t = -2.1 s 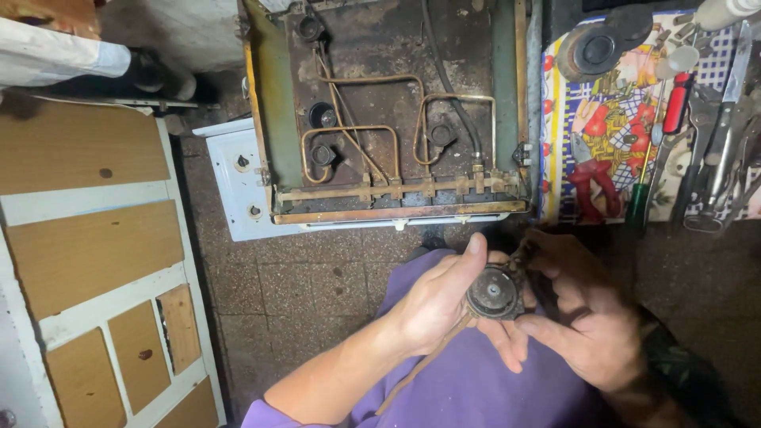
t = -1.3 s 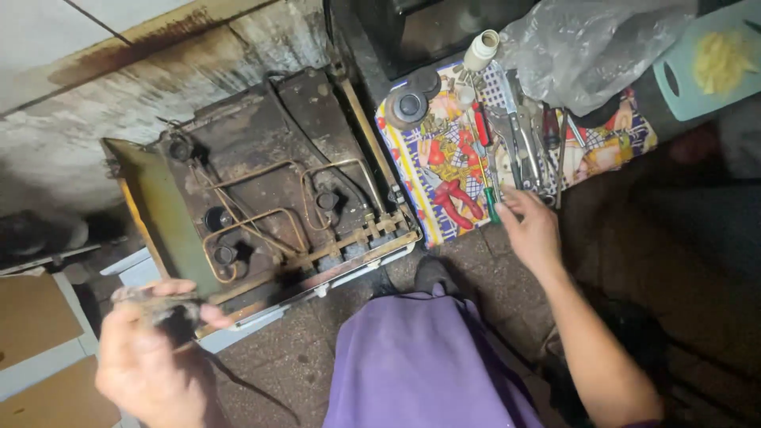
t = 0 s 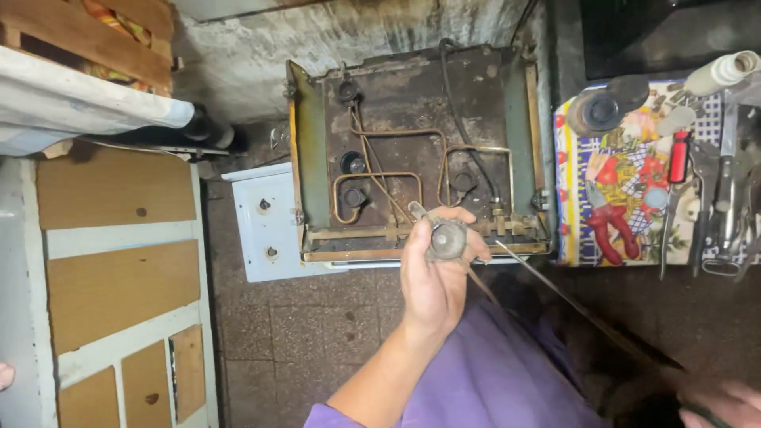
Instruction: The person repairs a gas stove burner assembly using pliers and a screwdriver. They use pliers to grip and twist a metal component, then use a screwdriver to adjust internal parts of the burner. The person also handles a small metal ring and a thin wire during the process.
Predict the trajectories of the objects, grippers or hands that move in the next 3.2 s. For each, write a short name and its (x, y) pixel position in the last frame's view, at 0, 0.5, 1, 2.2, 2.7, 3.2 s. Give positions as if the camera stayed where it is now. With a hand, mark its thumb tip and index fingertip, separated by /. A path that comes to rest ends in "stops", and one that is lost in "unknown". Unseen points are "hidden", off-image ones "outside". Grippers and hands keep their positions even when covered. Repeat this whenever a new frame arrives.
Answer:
round metal gas burner with copper tube: (446, 239) (437, 247) (431, 255) (439, 251) (436, 248) (471, 261)
green-handled screwdriver with yellow shaft: (618, 339) hidden hidden (536, 345) (539, 326) (522, 367)
left hand: (427, 224)/(467, 221) (410, 235)/(448, 223) (406, 247)/(439, 233) (411, 246)/(440, 241) (417, 237)/(441, 233) (460, 271)/(471, 248)

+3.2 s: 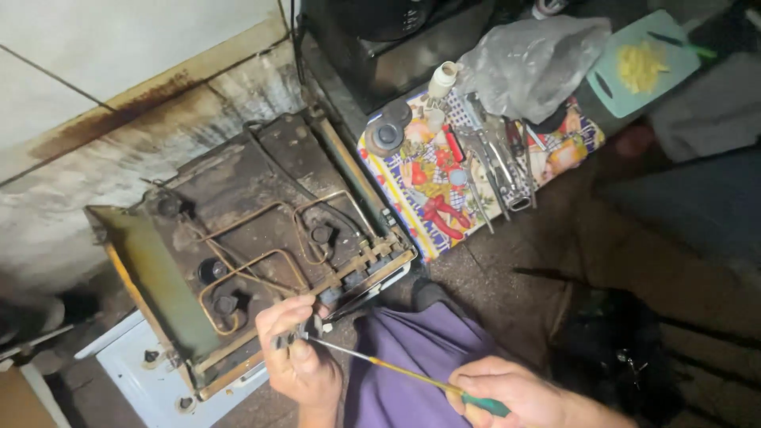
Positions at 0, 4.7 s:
round metal gas burner with copper tube: (307, 329) outside
green-handled screwdriver with yellow shaft: (422, 378) (519, 208)
left hand: (295, 348)/(308, 316) (243, 381)/(277, 352)
right hand: (454, 382)/(459, 411) (532, 228)/(531, 216)

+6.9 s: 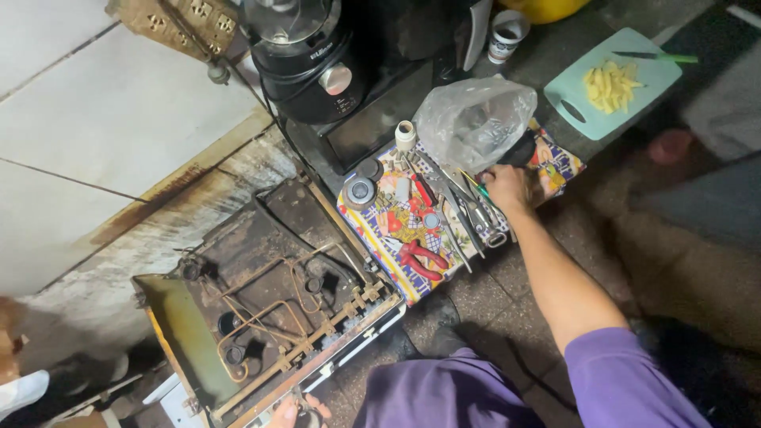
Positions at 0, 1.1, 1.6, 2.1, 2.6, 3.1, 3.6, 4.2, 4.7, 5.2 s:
round metal gas burner with copper tube: (307, 418) (366, 356) (318, 377) (299, 385) (308, 381) (308, 396) (319, 387) (315, 387) (328, 390) (324, 338)
black and red handled screwdriver: (485, 175) (511, 293) (460, 341) (370, 372) (353, 393) (395, 408) (377, 393) (381, 382) (392, 398) (358, 337)
left hand: (297, 401)/(319, 404) (354, 335)/(382, 336) (309, 357)/(331, 355) (290, 362)/(314, 359) (287, 357)/(325, 362) (292, 377)/(326, 390) (307, 365)/(329, 384) (297, 368)/(330, 375) (316, 371)/(339, 384) (315, 326)/(331, 331)
right hand: (488, 176)/(490, 174) (540, 297)/(515, 298) (487, 350)/(471, 327) (376, 391)/(364, 364) (359, 422)/(340, 388) (395, 406)/(399, 419) (386, 407)/(371, 388) (382, 405)/(373, 382) (391, 410)/(394, 415) (359, 354)/(354, 344)

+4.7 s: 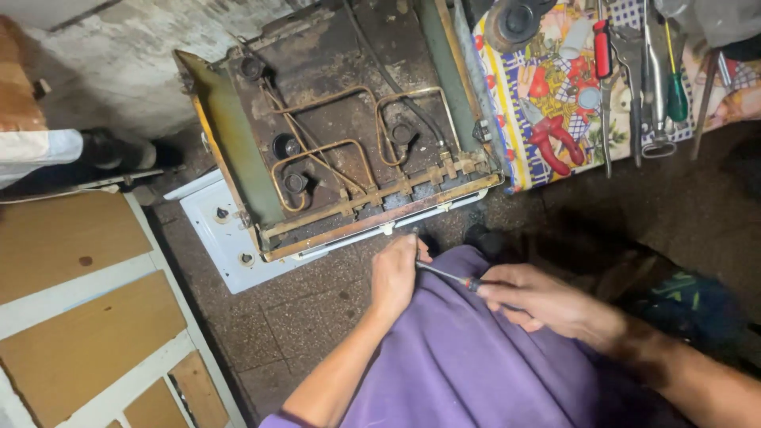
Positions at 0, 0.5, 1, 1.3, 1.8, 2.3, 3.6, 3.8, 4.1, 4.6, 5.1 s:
round metal gas burner with copper tube: (416, 258) (400, 201) (406, 206) (408, 205) (408, 208) (411, 205) (413, 204) (414, 208) (411, 207) (409, 203) (408, 214)
black and red handled screwdriver: (468, 283) (437, 211) (427, 217) (427, 213) (433, 221) (444, 217) (446, 214) (442, 220) (432, 214) (433, 209) (437, 228)
left hand: (407, 235)/(427, 255) (396, 185)/(409, 196) (397, 192)/(402, 189) (401, 189)/(408, 197) (401, 191)/(405, 198) (403, 187)/(407, 197) (410, 192)/(411, 200) (406, 189)/(410, 197) (404, 190)/(406, 199) (402, 189)/(405, 195) (402, 186)/(406, 192)
right hand: (480, 297)/(475, 301) (450, 231)/(445, 218) (450, 232)/(433, 215) (452, 226)/(437, 210) (441, 225)/(441, 218) (448, 224)/(454, 218) (451, 215)/(454, 215) (447, 226)/(449, 214) (443, 224)/(440, 217) (447, 227)/(437, 212) (442, 223)/(442, 220)

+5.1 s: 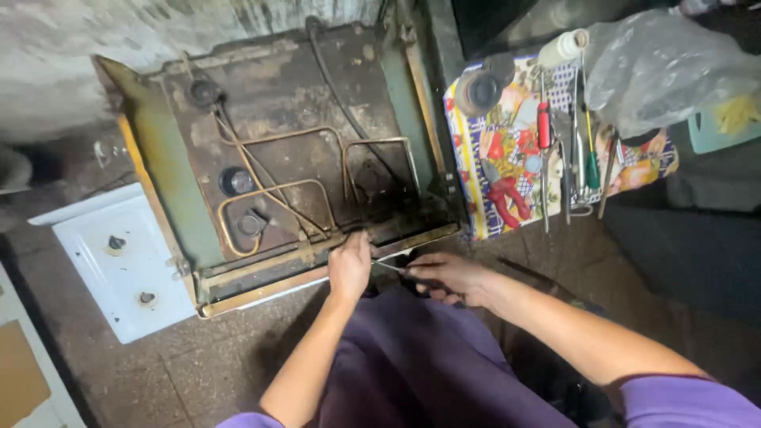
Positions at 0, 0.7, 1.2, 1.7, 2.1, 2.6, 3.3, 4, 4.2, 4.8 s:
round metal gas burner with copper tube: (370, 253) (374, 247) (367, 251) (365, 246) (370, 256) (369, 244) (369, 242) (363, 236) (366, 271) (474, 339)
black and red handled screwdriver: (403, 271) (411, 258) (397, 259) (404, 260) (407, 268) (398, 257) (405, 251) (436, 261) (500, 248) (538, 244)
left hand: (365, 225)/(367, 230) (368, 230)/(367, 233) (362, 235)/(363, 237) (360, 231)/(361, 230) (367, 238)/(366, 244) (362, 226)/(364, 232) (363, 227)/(363, 233) (355, 222)/(360, 227) (363, 235)/(384, 249) (478, 290)/(501, 317)
right hand: (411, 267)/(407, 262) (415, 255)/(416, 252) (432, 277)/(404, 259) (413, 273)/(408, 260) (413, 269)/(412, 266) (420, 273)/(401, 259) (418, 269)/(407, 260) (453, 264)/(446, 265) (519, 264)/(512, 261) (551, 258)/(540, 248)

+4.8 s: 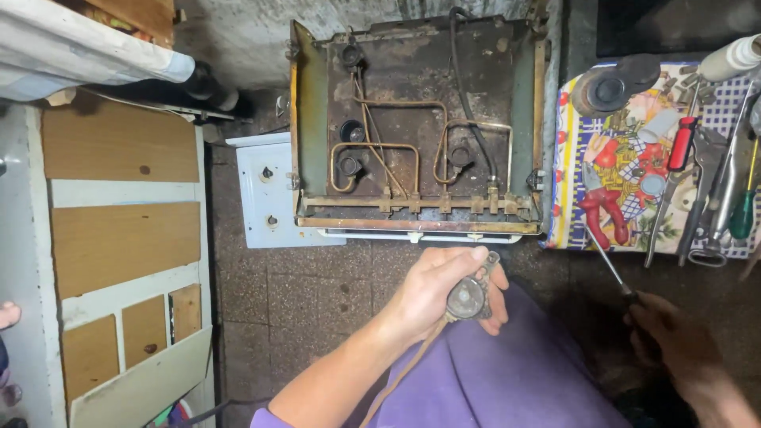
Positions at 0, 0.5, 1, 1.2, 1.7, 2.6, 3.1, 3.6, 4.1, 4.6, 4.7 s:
round metal gas burner with copper tube: (466, 297) (478, 331) (384, 178) (384, 187) (385, 207) (411, 284) (441, 325) (419, 272) (430, 296) (434, 296) (437, 296)
black and red handled screwdriver: (625, 290) (631, 296) (610, 298) (610, 306) (600, 299) (592, 286) (588, 285) (585, 276) (586, 280) stops
left hand: (485, 253)/(503, 290) (505, 282)/(521, 326) (380, 180)/(376, 181) (358, 188)/(355, 166) (382, 217)/(370, 188) (390, 240)/(454, 262) (420, 295)/(486, 294) (394, 233)/(453, 251) (405, 246)/(471, 274) (407, 245)/(477, 275) (409, 249)/(477, 273)
right hand: (636, 310)/(627, 296) (640, 317)/(631, 306) (626, 320)/(620, 308) (620, 319)/(617, 343) (607, 318)/(601, 318) (602, 309)/(595, 307) (598, 306)/(599, 291) (592, 289)/(587, 293) (598, 306)/(592, 289) stops

